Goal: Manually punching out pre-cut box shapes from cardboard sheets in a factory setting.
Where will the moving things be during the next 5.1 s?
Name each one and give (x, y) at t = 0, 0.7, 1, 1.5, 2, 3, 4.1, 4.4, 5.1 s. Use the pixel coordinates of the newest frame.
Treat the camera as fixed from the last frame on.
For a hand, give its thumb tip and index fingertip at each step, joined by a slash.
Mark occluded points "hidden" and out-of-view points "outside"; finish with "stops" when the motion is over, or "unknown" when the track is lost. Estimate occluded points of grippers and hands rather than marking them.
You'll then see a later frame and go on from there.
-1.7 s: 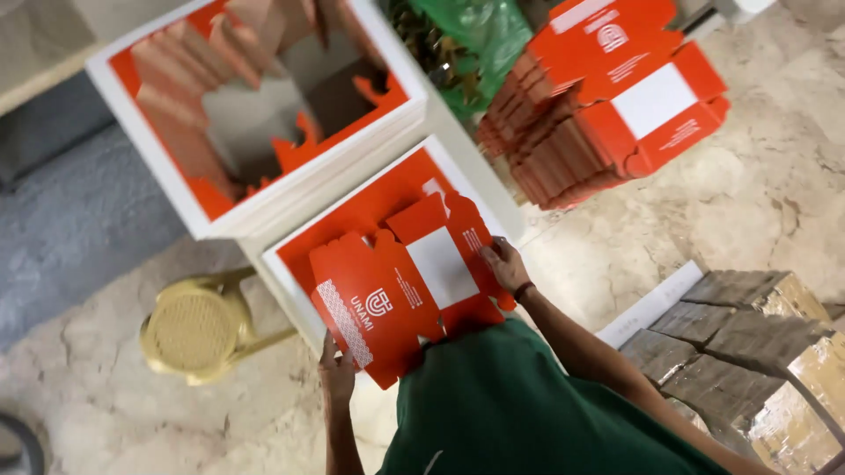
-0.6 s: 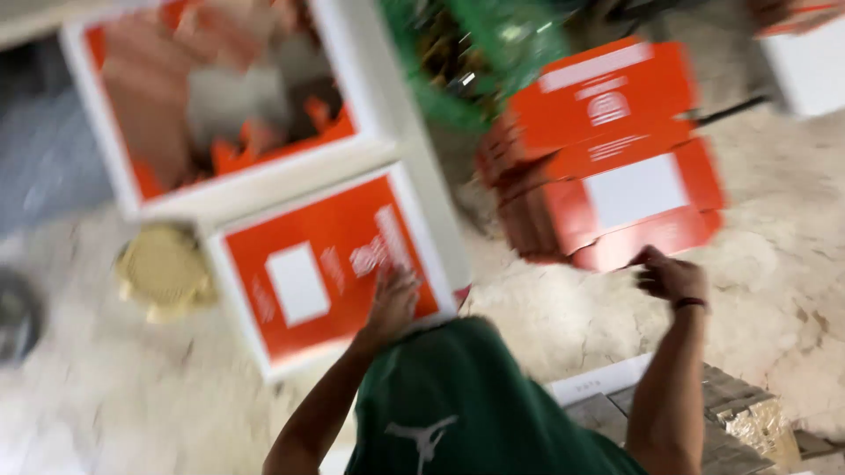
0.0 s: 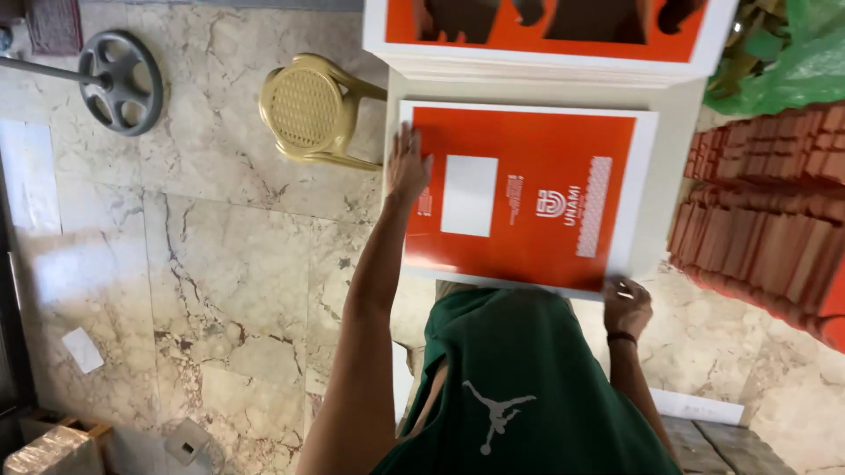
orange cardboard sheets with white border: (518, 198) (504, 186) (505, 185) (504, 183) (502, 187) (505, 200) (505, 187) stops
left hand: (431, 154)/(417, 127) (430, 120)/(423, 104) (428, 120)/(423, 100) (426, 114)/(423, 103) (413, 144)/(416, 139) (417, 208)/(416, 198) (414, 100)/(413, 104) (415, 111)/(411, 105) (418, 113)/(414, 106)
right hand: (610, 280)/(622, 276) (605, 281)/(618, 282) (607, 280)/(617, 281) (607, 278)/(618, 280) (606, 279)/(618, 280) (597, 292)/(615, 303) (606, 282)/(620, 283) (602, 272)/(628, 272) (600, 276)/(624, 276)

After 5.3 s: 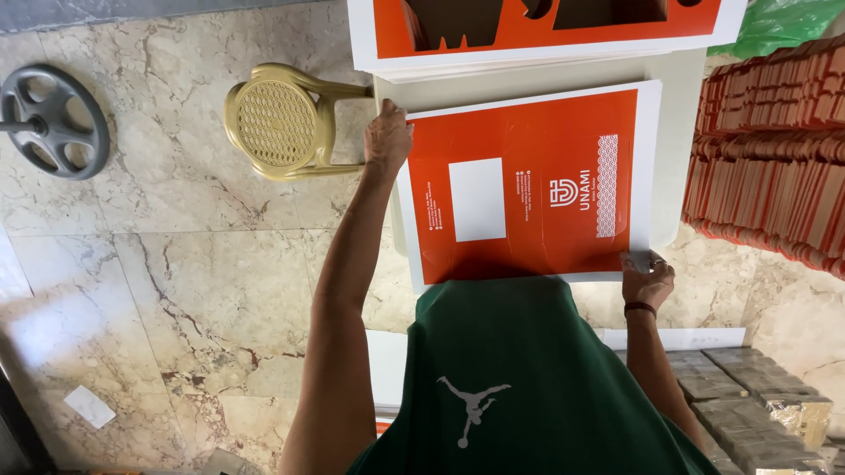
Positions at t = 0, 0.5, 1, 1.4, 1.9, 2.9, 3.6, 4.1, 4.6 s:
orange cardboard sheets with white border: (524, 191) (518, 195) (516, 196) (517, 196) (518, 197) (519, 193) (518, 190) (516, 192) (490, 207)
left hand: (412, 126)/(404, 119) (412, 128)/(403, 117) (412, 130)/(401, 117) (412, 131)/(402, 118) (410, 130)/(401, 117) (410, 130)/(401, 116) (408, 130)/(406, 119) (412, 194)/(405, 173) (396, 230)/(374, 211)
right hand: (623, 257)/(647, 254) (609, 263)/(638, 257) (608, 264)/(635, 257) (607, 265)/(636, 257) (611, 263)/(640, 257) (615, 259)/(642, 252) (611, 260)/(639, 255) (616, 258)/(641, 255) (596, 273)/(620, 269)

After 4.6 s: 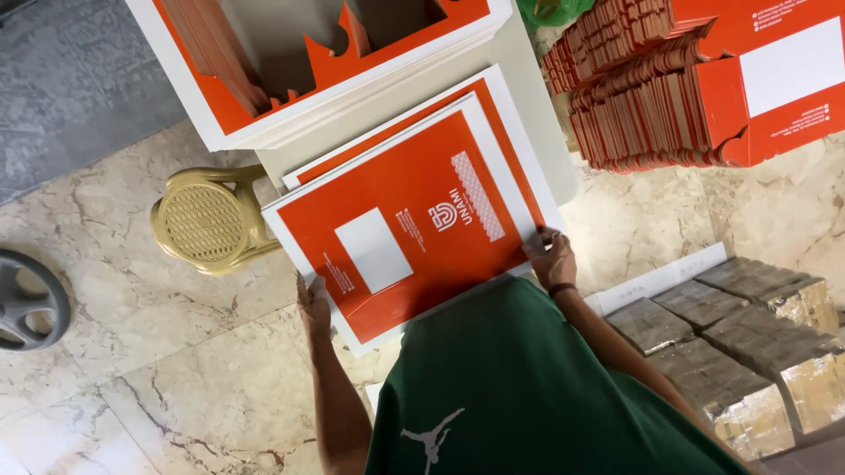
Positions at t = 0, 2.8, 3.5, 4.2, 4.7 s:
orange cardboard sheets with white border: (403, 224) (420, 222) (408, 214) (416, 206) (414, 212)
left hand: (325, 278)/(301, 269) (399, 288)/(352, 281) (498, 212)/(442, 183) (408, 149)/(391, 120) (496, 238)/(467, 173)

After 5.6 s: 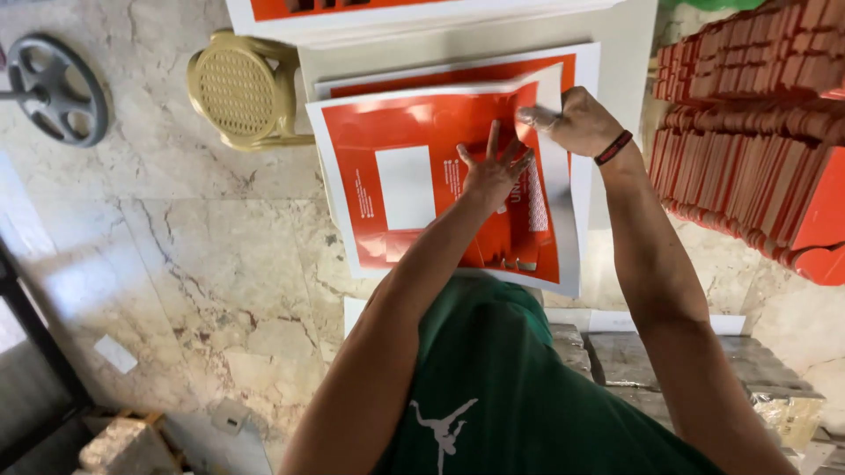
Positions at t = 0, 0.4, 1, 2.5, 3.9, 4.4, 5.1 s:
orange cardboard sheets with white border: (446, 185) (446, 175) (451, 177) (469, 199) (411, 218) (427, 198) (413, 208)
left hand: (500, 213)/(529, 156) (492, 210)/(533, 153) (448, 253)/(495, 210) (384, 236)/(425, 207) (376, 299)/(381, 286) (437, 354)/(452, 342) (511, 270)/(519, 217)
right hand: (523, 110)/(567, 134) (632, 138)/(605, 144) (468, 261)/(466, 261) (392, 276)/(406, 265) (487, 267)/(519, 249) (496, 292)/(495, 272) (503, 266)/(506, 268)

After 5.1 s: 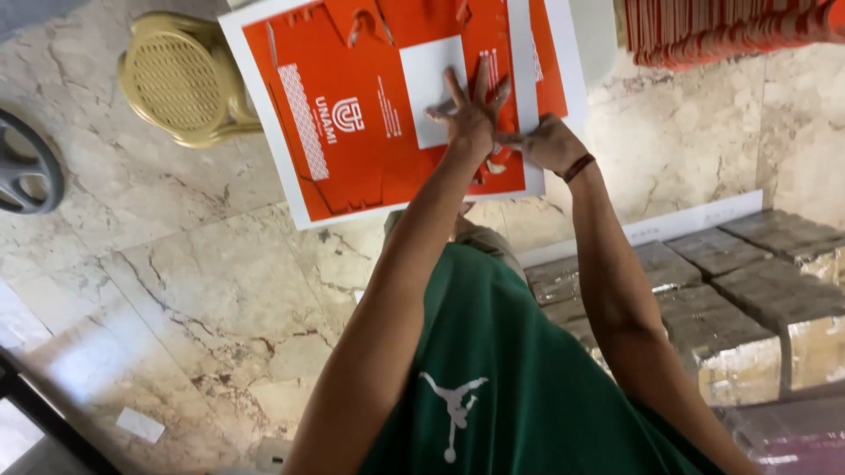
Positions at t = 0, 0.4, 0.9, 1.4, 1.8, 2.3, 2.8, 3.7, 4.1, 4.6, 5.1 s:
orange cardboard sheets with white border: (389, 106) (398, 96) (416, 97) (418, 98) (423, 117) (408, 85) (407, 83) outside outside outside outside
left hand: (516, 141)/(508, 81) (412, 174)/(424, 113) (419, 157)/(434, 96) (420, 150)/(415, 85) (414, 141)/(415, 84) (324, 165)/(282, 157) (325, 168)/(292, 169) outside outside outside (345, 142)/(300, 138)
right hand: (505, 143)/(509, 143) (524, 172)/(504, 185) (444, 163)/(440, 177) (442, 156)/(434, 182) (458, 170)/(446, 191) (521, 101)/(537, 117) (516, 42)/(545, 13) outside outside outside (503, 71)/(534, 26)

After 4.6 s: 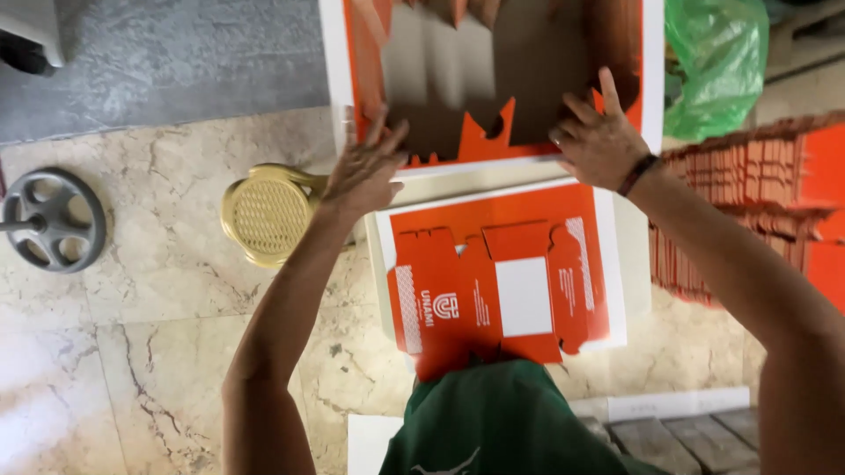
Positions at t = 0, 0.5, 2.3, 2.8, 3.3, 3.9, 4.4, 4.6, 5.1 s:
orange cardboard sheets with white border: (495, 53) (490, 84) stops
orange die-cut box blanks: (491, 298) (485, 313) outside outside (832, 254) (832, 254) hidden hidden hidden
left hand: (405, 184)/(407, 154) (424, 334)/(383, 318) (743, 185)/(739, 175) unknown
right hand: (554, 163)/(555, 136) (567, 312)/(596, 290) outside unknown

